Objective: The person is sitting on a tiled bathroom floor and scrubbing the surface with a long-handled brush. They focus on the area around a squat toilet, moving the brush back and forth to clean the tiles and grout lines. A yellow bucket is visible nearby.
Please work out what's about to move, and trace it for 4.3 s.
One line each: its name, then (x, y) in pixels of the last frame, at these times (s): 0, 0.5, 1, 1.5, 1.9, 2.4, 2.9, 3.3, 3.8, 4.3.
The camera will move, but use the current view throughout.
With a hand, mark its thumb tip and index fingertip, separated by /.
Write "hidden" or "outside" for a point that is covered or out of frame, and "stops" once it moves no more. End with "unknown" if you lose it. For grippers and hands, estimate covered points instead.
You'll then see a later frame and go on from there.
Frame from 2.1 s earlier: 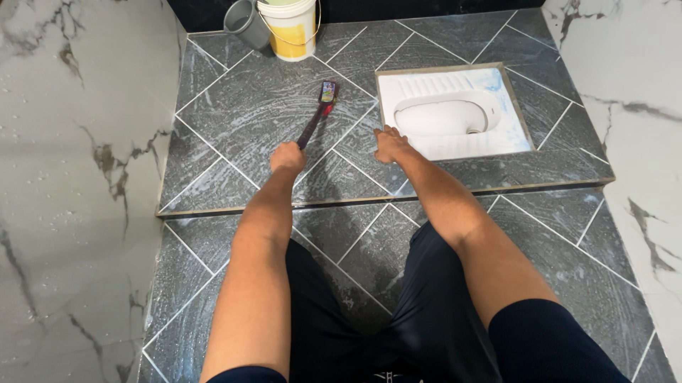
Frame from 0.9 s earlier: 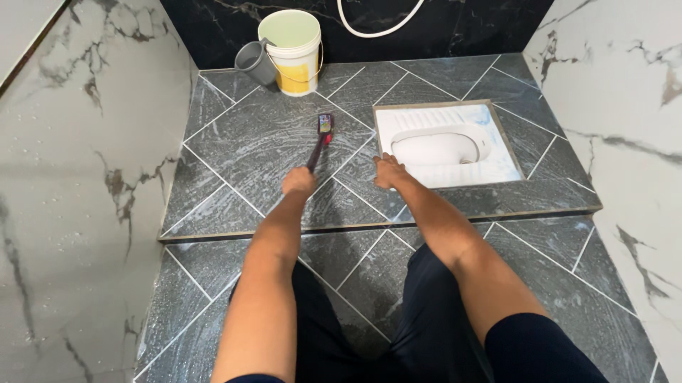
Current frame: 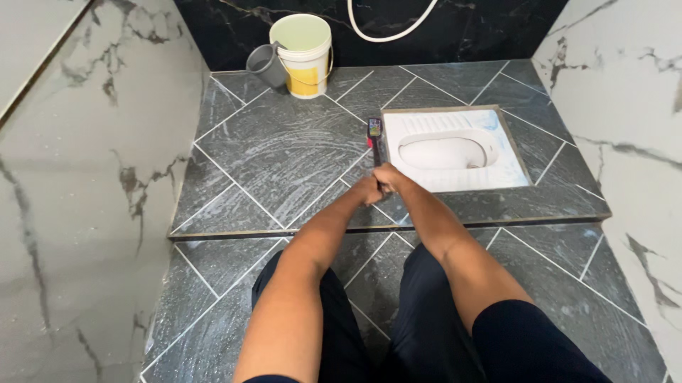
long-handled dark purple scrub brush: (376, 151) (328, 177) (376, 151) (372, 153) (362, 152) (348, 154) (349, 156) (369, 146) (386, 144) (394, 155)
left hand: (384, 192)/(379, 186) (313, 194)/(303, 164) (307, 195)/(298, 163) (308, 196)/(300, 164) (313, 197)/(307, 166) (308, 198)/(299, 167) (309, 197)/(302, 166) (310, 197)/(304, 166) (313, 198)/(307, 166) (322, 197)/(318, 165)
right hand: (369, 169)/(368, 177) (355, 191)/(358, 190) (383, 174)/(389, 170) (384, 175)/(388, 173) (374, 177)/(380, 173) (370, 178)/(370, 175) (379, 180)/(379, 178) (385, 173)/(385, 171) (397, 172)/(397, 171) (416, 180)/(415, 181)

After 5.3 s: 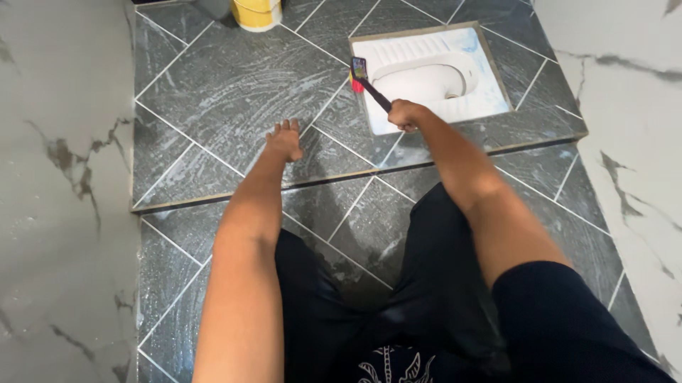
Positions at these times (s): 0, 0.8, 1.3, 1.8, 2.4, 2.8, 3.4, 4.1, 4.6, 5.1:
long-handled dark purple scrub brush: (372, 90) (334, 99) (330, 113) (353, 104) (328, 97) (291, 116) (344, 100) (344, 103) (313, 122) (353, 108)
left hand: (300, 152)/(293, 118) (301, 155)/(297, 123) (303, 154)/(297, 123) (303, 155)/(295, 124) (281, 162)/(270, 129) (276, 162)/(265, 128) (297, 155)/(282, 116) stops
right hand: (394, 122)/(396, 126) (358, 126)/(353, 112) (364, 131)/(358, 121) (379, 125)/(376, 117) (348, 127)/(349, 116) (330, 133)/(325, 118) (362, 129)/(365, 124) (370, 129)/(370, 123) (346, 144)/(344, 130) (382, 133)/(384, 124)

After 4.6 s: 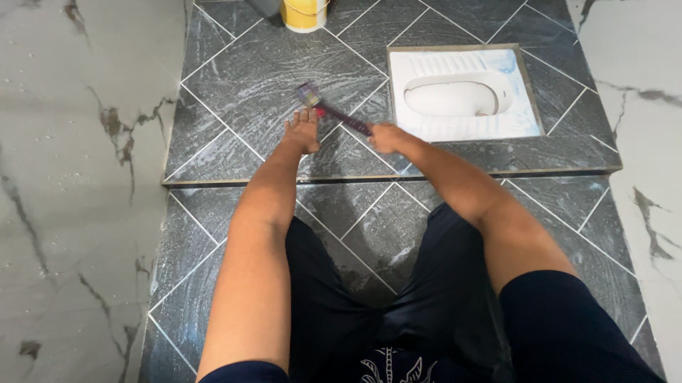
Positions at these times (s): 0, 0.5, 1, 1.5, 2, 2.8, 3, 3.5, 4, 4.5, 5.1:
long-handled dark purple scrub brush: (338, 115) (378, 105) (371, 135) (338, 125) (334, 128) (286, 119) (281, 114) (363, 71) (364, 76) (293, 111) (378, 71)
left hand: (318, 145)/(313, 108) (316, 146)/(312, 110) (319, 146)/(316, 110) (318, 148)/(319, 112) (321, 153)/(320, 124) (291, 163)/(276, 135) (270, 151)/(259, 125) (248, 125)/(240, 93) (258, 134)/(252, 97) (282, 138)/(277, 101) (276, 141)/(270, 108)
right hand: (368, 140)/(367, 126) (404, 132)/(407, 124) (412, 163)/(406, 149) (367, 146)/(368, 134) (344, 159)/(345, 163) (306, 156)/(307, 135) (299, 143)/(298, 125) (368, 95)/(368, 95) (372, 100)/(372, 102) (322, 122)/(316, 116) (383, 95)/(389, 91)

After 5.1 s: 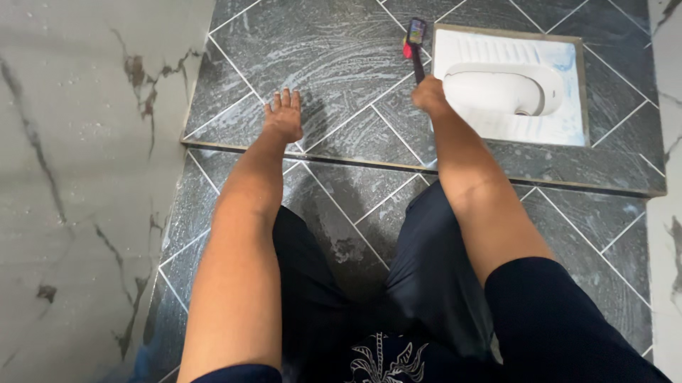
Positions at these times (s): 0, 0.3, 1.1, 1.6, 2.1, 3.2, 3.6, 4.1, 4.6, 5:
long-handled dark purple scrub brush: (417, 62) (344, 81) (413, 84) (363, 91) (409, 82) (360, 70) (445, 83) (644, 190) (590, 181) (664, 192)
left hand: (295, 127)/(293, 89) (306, 130)/(304, 91) (298, 139)/(297, 105) (299, 136)/(300, 101) (301, 139)/(301, 102) (287, 133)/(288, 96) (347, 118)/(355, 76) (514, 144)/(550, 117) (568, 178)/(606, 155) (546, 164)/(593, 144)
right hand: (417, 90)/(424, 86) (366, 108)/(368, 97) (417, 112)/(423, 107) (379, 119)/(381, 111) (416, 112)/(421, 109) (382, 104)/(382, 92) (467, 105)/(470, 106) (637, 219)/(642, 212) (584, 227)/(596, 209) (649, 232)/(656, 223)

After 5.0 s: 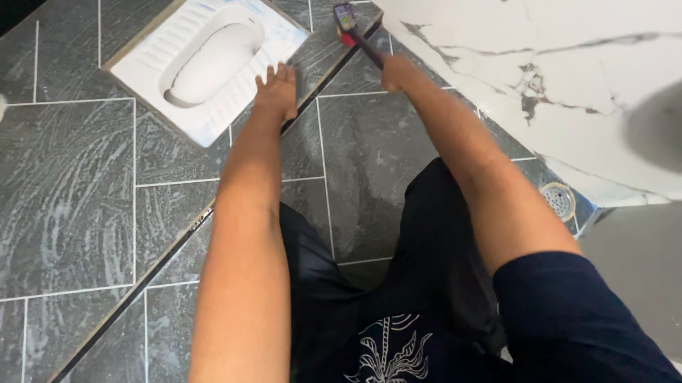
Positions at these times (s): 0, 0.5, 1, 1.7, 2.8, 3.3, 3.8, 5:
long-handled dark purple scrub brush: (362, 43) (341, 57) (337, 63) (344, 47) (350, 58) (372, 54) (311, 118) (305, 91)
left hand: (283, 113)/(289, 68) (291, 108)/(287, 65) (296, 111)/(293, 67) (296, 118)/(290, 76) (305, 107)/(303, 66) (290, 114)/(290, 70) (268, 122)/(259, 79) (276, 115)/(268, 71)
right hand: (386, 76)/(384, 65) (381, 84)/(368, 66) (372, 93)/(361, 74) (384, 75)/(373, 54) (377, 86)/(369, 71) (404, 84)/(393, 70) (365, 133)/(348, 114) (354, 106)/(336, 87)

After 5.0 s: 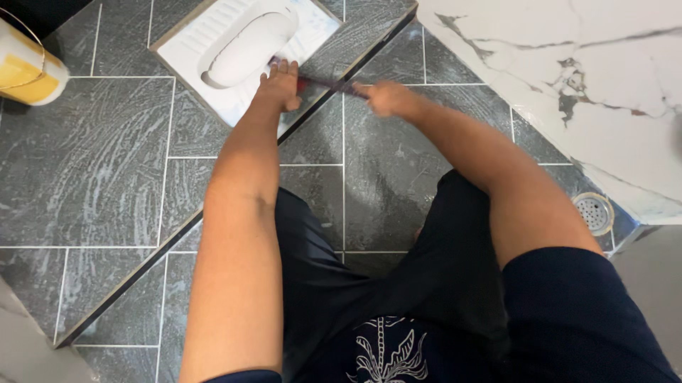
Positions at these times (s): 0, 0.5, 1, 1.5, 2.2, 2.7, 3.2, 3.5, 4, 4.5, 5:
long-handled dark purple scrub brush: (325, 83) (402, 37) (397, 43) (320, 97) (357, 52) (345, 62) (339, 65) (330, 71) (376, 42) (378, 32) (408, 23)
left hand: (296, 103)/(293, 61) (293, 104)/(294, 61) (303, 103)/(305, 64) (311, 102)/(311, 63) (308, 101)/(306, 61) (304, 104)/(302, 63) (306, 101)/(304, 61) (319, 88)/(309, 51) (343, 85)/(329, 53) stops
right hand: (371, 101)/(356, 82) (421, 66)/(420, 54) (411, 74)/(412, 62) (350, 111)/(337, 93) (380, 86)/(377, 65) (376, 85)/(369, 78) (370, 95)/(362, 77) (372, 94)/(360, 75) (399, 73)/(396, 54) (405, 64)/(399, 50) (422, 58)/(426, 40)

